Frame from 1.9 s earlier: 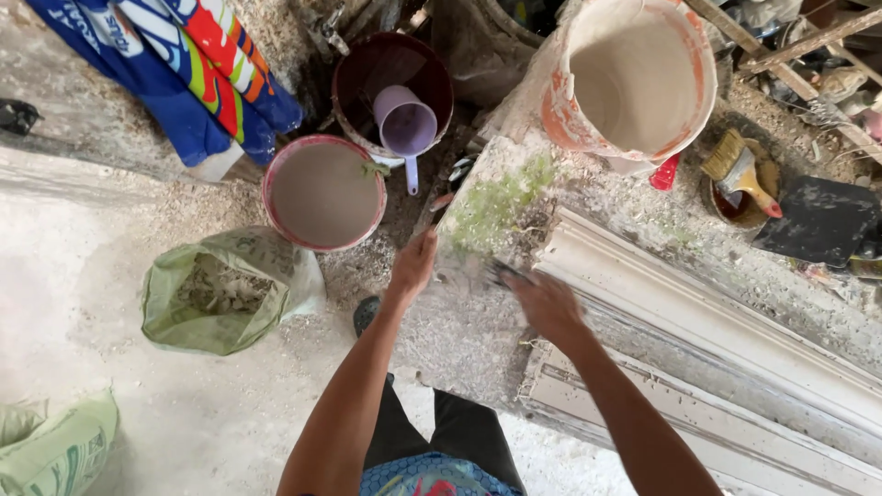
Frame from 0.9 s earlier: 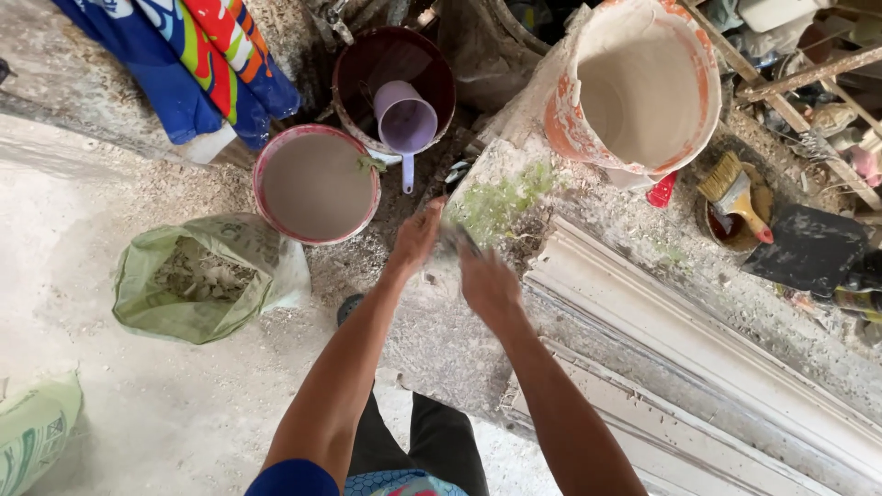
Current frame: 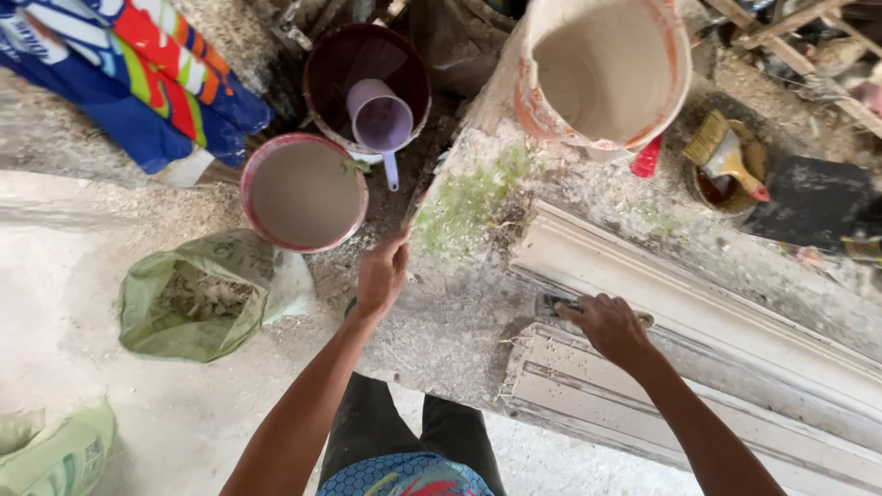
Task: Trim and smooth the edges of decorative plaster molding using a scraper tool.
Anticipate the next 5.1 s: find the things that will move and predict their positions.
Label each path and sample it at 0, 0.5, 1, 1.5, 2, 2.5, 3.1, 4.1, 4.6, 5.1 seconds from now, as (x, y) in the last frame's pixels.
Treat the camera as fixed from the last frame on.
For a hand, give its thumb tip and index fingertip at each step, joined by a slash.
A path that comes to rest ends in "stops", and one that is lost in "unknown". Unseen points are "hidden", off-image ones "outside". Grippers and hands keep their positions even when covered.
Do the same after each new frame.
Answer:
metal scraper tool: (584, 311) (392, 353) (420, 281) (473, 450) (567, 397) (606, 295) (568, 271) (531, 273) (578, 284) (533, 269)
left hand: (404, 245)/(408, 230) (345, 325)/(354, 329) (341, 327)/(366, 327) (286, 370)/(279, 366) (430, 280)/(419, 264) (505, 273)/(492, 226) (478, 240)/(457, 220) (467, 237)/(449, 220) (471, 235)/(456, 218) (467, 233)/(456, 215)
right hand: (580, 313)/(555, 306) (395, 362)/(382, 342) (424, 294)/(430, 296) (457, 437)/(452, 404) (573, 379)/(561, 369) (599, 297)/(600, 299) (564, 282)/(568, 281) (536, 285)/(527, 267) (563, 288)/(551, 268) (538, 277)/(529, 259)

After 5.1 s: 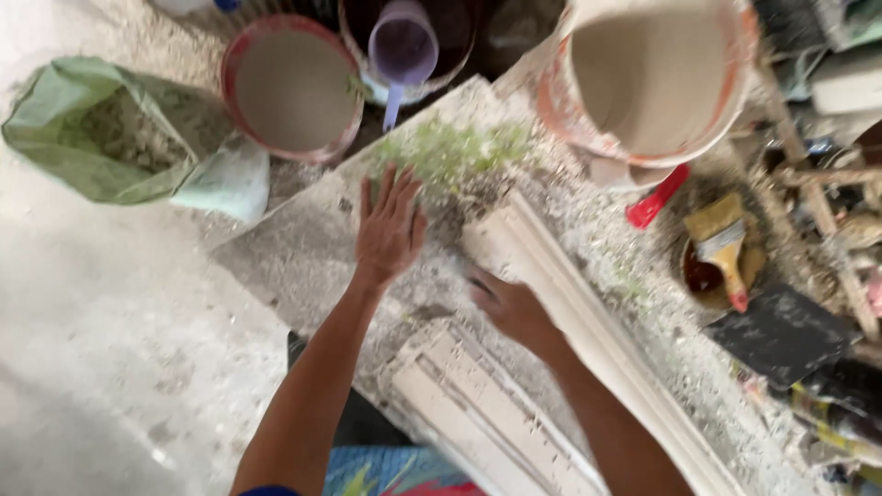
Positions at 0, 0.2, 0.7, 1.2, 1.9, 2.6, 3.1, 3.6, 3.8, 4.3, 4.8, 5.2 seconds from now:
metal scraper tool: (481, 285) (487, 293) (499, 286) (523, 291) (521, 275) (474, 259) (477, 333) (523, 343) (575, 410) (557, 374) (508, 293) (544, 353)
left hand: (421, 206)/(417, 179) (415, 205)/(412, 180) (422, 204)/(419, 179) (438, 218)/(438, 193) (449, 229)/(447, 203) (446, 246)/(460, 217) (523, 213)/(545, 202) (557, 238)/(579, 226) (556, 239)/(577, 226) (557, 237)/(580, 225) stops
right hand: (482, 298)/(482, 273) (475, 294)/(475, 271) (492, 303)/(494, 279) (519, 303)/(519, 300) (514, 289)/(514, 298) (483, 278)/(482, 299) (515, 325)/(500, 319) (530, 340)/(522, 335) (591, 402)/(579, 390) (565, 365)/(557, 361) (525, 293)/(518, 301) (562, 349)/(546, 340)

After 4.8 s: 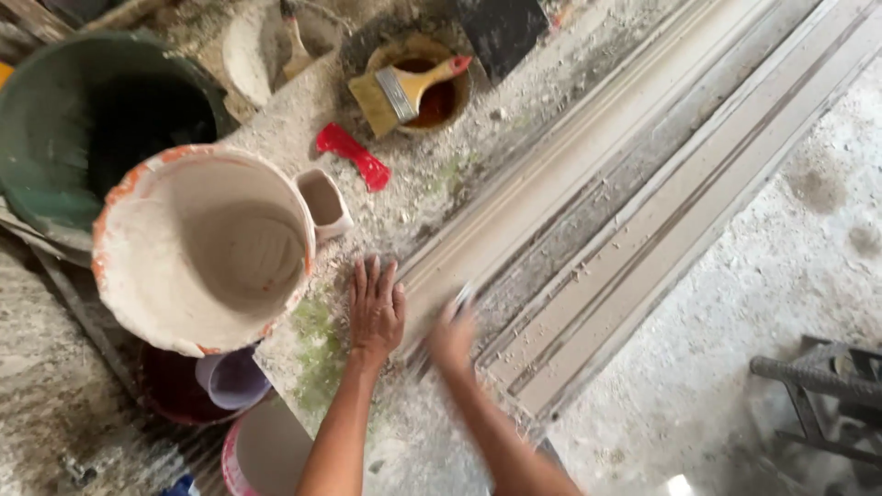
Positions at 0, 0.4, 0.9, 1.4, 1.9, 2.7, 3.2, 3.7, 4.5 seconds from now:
metal scraper tool: (458, 306) (521, 246) (604, 168) (526, 236) (619, 153) (723, 74) (668, 108) (776, 16) outside
left hand: (399, 283)/(392, 256) (397, 283)/(389, 255) (449, 247)/(429, 218) (461, 249)/(442, 225) (455, 246)/(436, 223) (436, 251)/(420, 234) (609, 109)/(583, 92) (626, 90)/(604, 68) (618, 94)/(595, 78)
right hand: (456, 295)/(467, 288) (517, 232)/(510, 241) (602, 148)/(597, 150) (544, 219)/(554, 215) (616, 137)/(606, 148) (733, 36)/(724, 41) (681, 86)/(669, 101) (778, 4)/(772, 13) outside

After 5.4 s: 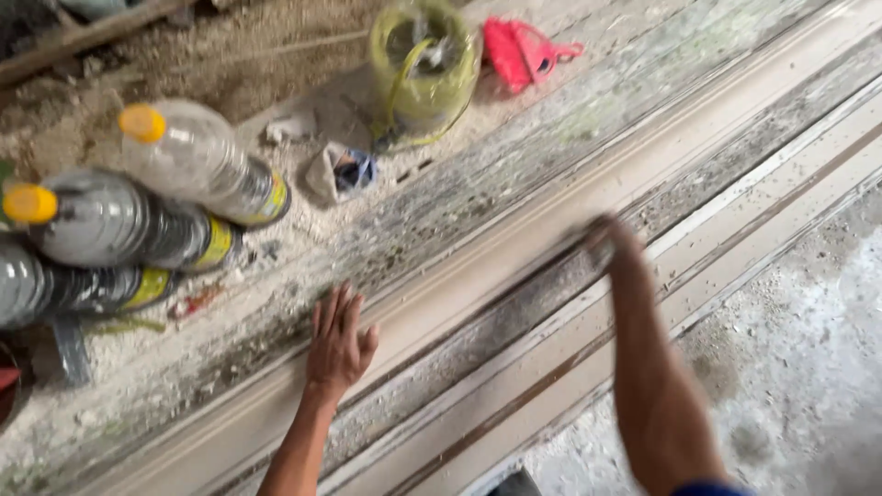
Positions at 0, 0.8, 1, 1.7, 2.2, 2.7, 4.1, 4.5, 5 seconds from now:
metal scraper tool: (598, 240) (540, 275) (644, 198) (580, 252) (631, 215) (748, 138) (715, 195) (630, 234) (842, 102)
left hand: (370, 325)/(355, 293) (362, 325)/(350, 294) (377, 320)/(361, 291) (537, 227)/(516, 201) (540, 226)/(522, 196) (552, 214)/(531, 187) (543, 225)/(516, 202) (542, 230)/(513, 207) (580, 223)/(539, 236)
right hand: (592, 223)/(575, 232) (546, 248)/(531, 257) (654, 172)/(639, 182) (600, 222)/(591, 224) (624, 211)/(633, 205) (734, 127)/(732, 126) (698, 202)/(677, 198) (646, 233)/(620, 225) (844, 107)/(838, 112)

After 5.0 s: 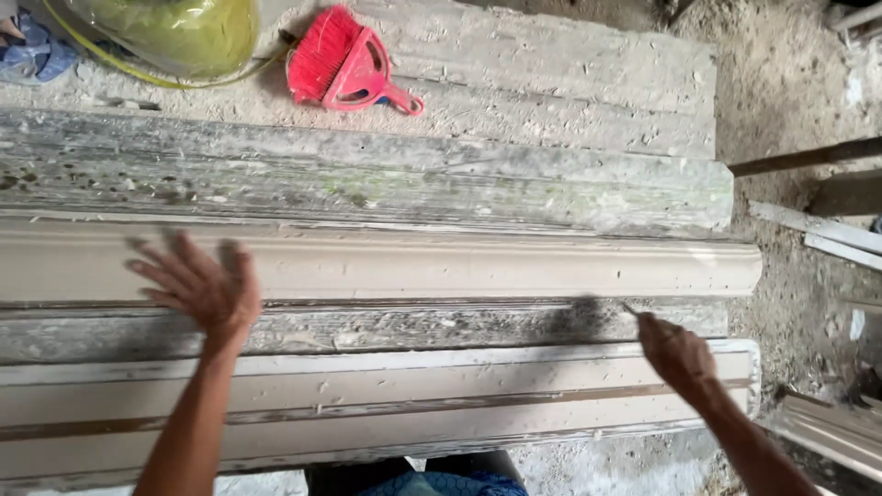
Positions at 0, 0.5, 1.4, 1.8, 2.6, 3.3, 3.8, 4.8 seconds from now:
metal scraper tool: (639, 317) (638, 324) (281, 306) (396, 302) outside outside outside outside
left hand: (241, 247)/(175, 229) (298, 266)/(238, 241) (174, 357)/(110, 359) (144, 375)/(88, 371) outside outside outside outside
right hand: (634, 324)/(633, 325) (627, 327)/(629, 322) (282, 327)/(276, 305) (396, 324)/(383, 300) outside outside outside outside

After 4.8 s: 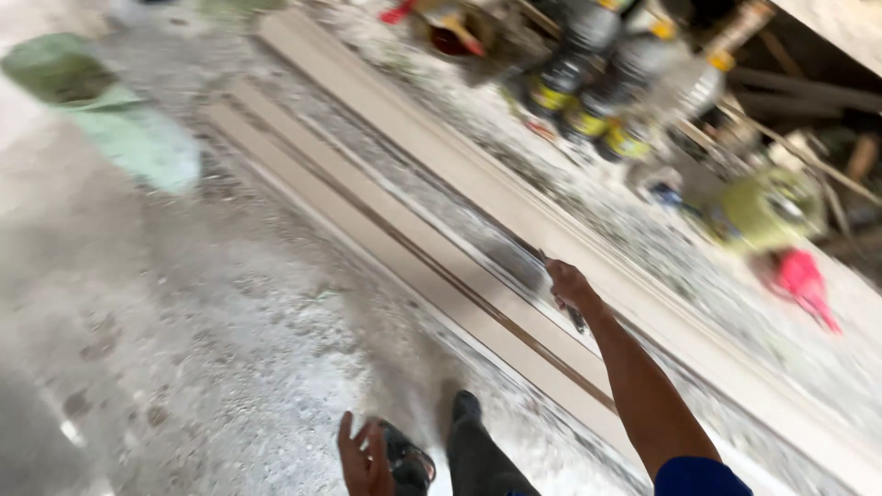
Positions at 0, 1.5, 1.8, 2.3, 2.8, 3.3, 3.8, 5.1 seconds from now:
metal scraper tool: (565, 293) outside outside outside outside (881, 494) outside outside
left hand: (371, 428)/(342, 415) (732, 414)/(705, 365) (733, 419)/(705, 368) (750, 401)/(719, 366) (774, 385)/(754, 356) (765, 387)/(750, 364) (755, 371)/(732, 346) (739, 359)/(706, 337)
right hand: (547, 261)/(541, 264) outside outside outside outside outside outside outside

